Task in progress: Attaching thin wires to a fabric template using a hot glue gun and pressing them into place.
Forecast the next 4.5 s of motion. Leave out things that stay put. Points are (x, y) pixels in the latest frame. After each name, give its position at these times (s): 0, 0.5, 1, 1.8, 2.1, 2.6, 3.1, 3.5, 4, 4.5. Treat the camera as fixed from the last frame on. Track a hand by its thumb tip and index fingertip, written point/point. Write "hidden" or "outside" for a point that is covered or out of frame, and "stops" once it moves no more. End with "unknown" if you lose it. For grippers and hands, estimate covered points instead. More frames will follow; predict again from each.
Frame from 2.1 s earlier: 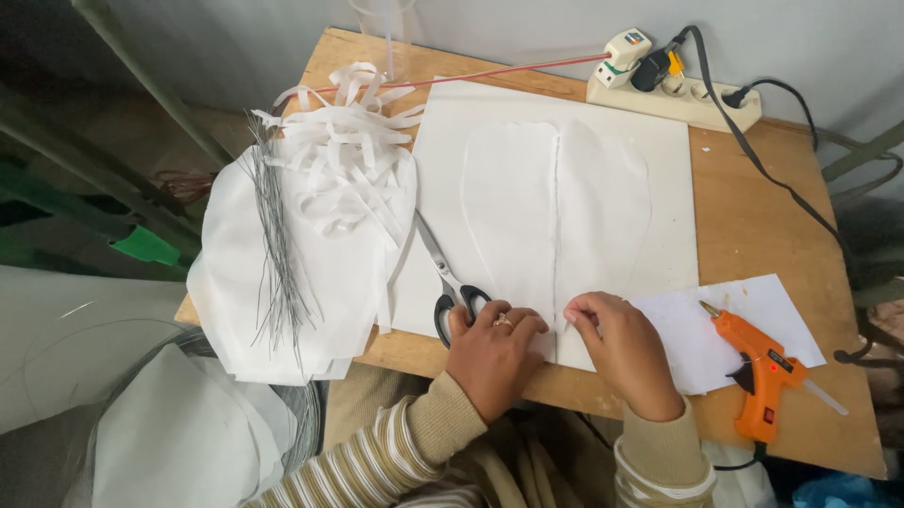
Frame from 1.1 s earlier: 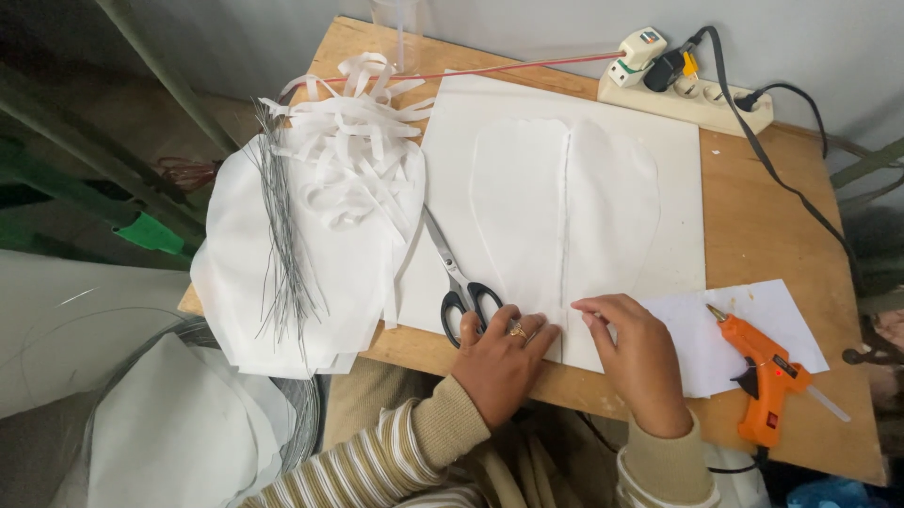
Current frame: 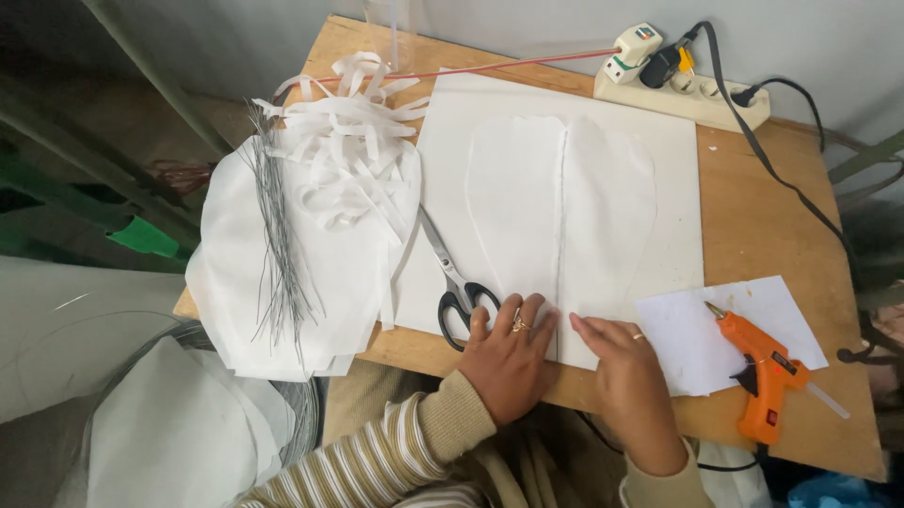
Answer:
left hand: (547, 365)/(552, 309) (543, 328)/(547, 309) (566, 333)/(557, 305) (559, 374)/(551, 326) (561, 383)/(552, 332) (570, 367)/(570, 300) (588, 370)/(572, 304) (592, 352)/(574, 300) (560, 314)/(545, 274) (563, 310)/(536, 245)
right hand: (612, 357)/(570, 319) (638, 382)/(593, 338) (671, 408)/(631, 371) (699, 429)/(664, 393) (694, 436)/(661, 397) (727, 452)/(694, 413) (728, 450)/(699, 418) (711, 443)/(682, 407) (655, 328)/(642, 311) (607, 194)/(610, 199)

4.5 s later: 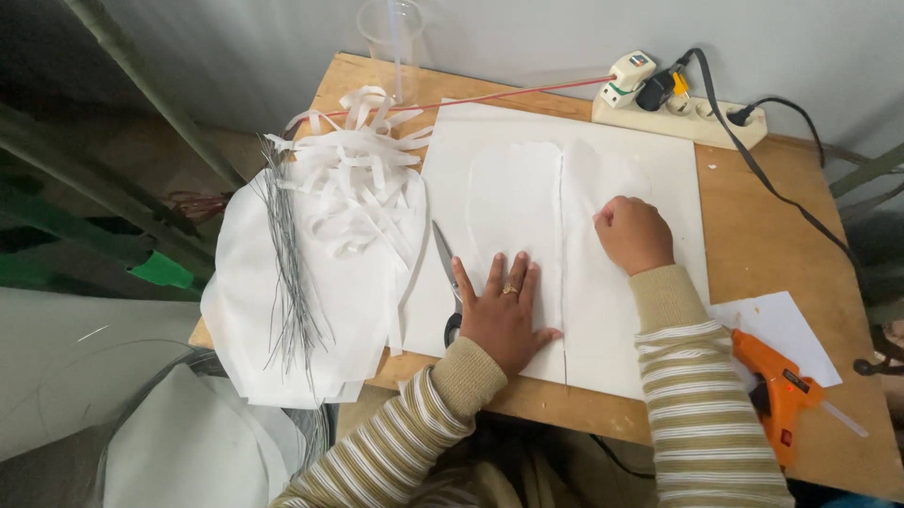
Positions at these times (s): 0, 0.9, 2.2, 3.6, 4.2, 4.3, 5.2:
right hand: (603, 216)/(606, 220) (605, 213)/(608, 223) (595, 253)/(575, 279) (577, 360)/(617, 291) (618, 252)/(671, 221) (584, 283)/(609, 235) (573, 267)/(589, 226)

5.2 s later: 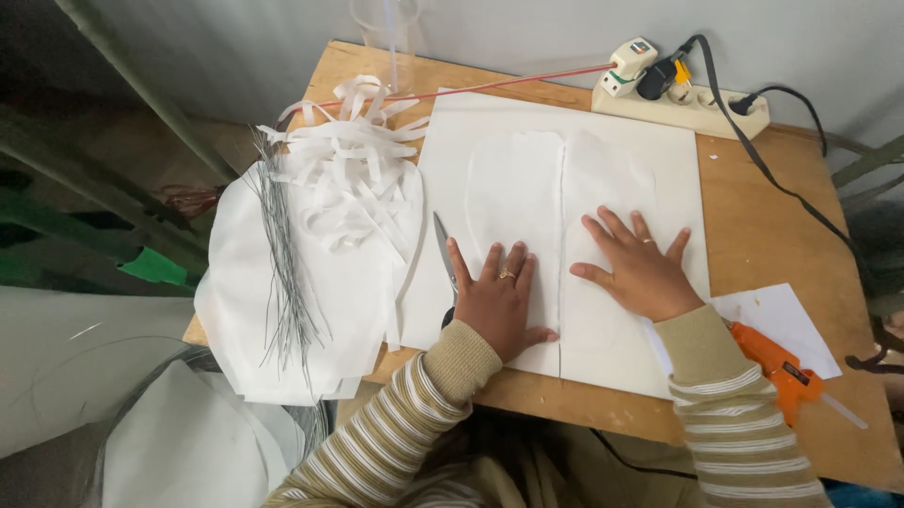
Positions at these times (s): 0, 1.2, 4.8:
left hand: (558, 337)/(531, 262) (563, 350)/(532, 261) (274, 332)/(269, 356)
right hand: (574, 262)/(590, 221) (554, 187)/(556, 189) unknown

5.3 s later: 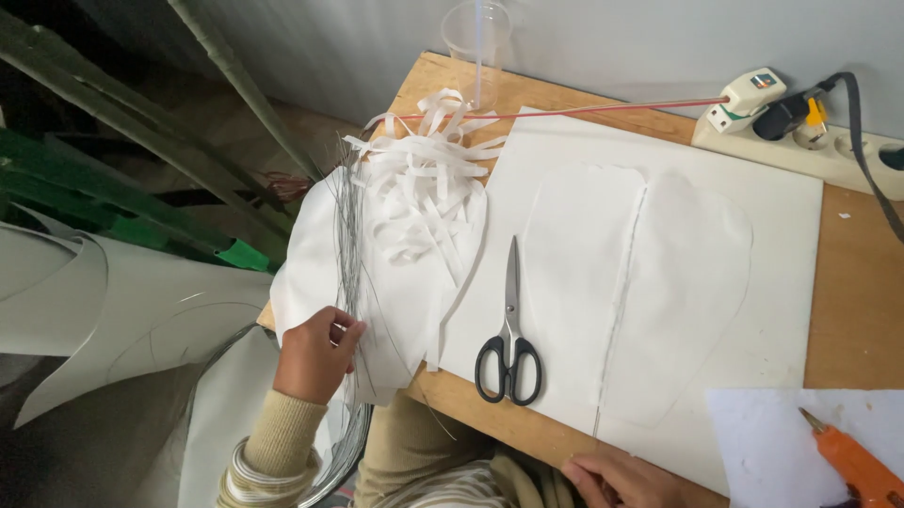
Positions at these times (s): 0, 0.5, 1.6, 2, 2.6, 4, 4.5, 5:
single thin gray wire: (387, 336) (383, 313) (388, 305) (459, 328) (622, 327) (691, 331) (686, 325) (679, 321)
left hand: (360, 322)/(354, 336) (366, 308)/(356, 297) (354, 282)/(354, 279) (354, 275)/(350, 279) (621, 328)/(635, 305) (754, 226)/(764, 210) (759, 204)/(766, 195) (738, 201)/(757, 193)
right hand: (572, 470)/(577, 478) (432, 401)/(430, 387) (442, 394)/(442, 410) (542, 443)/(546, 452) (603, 422)/(599, 426) unknown

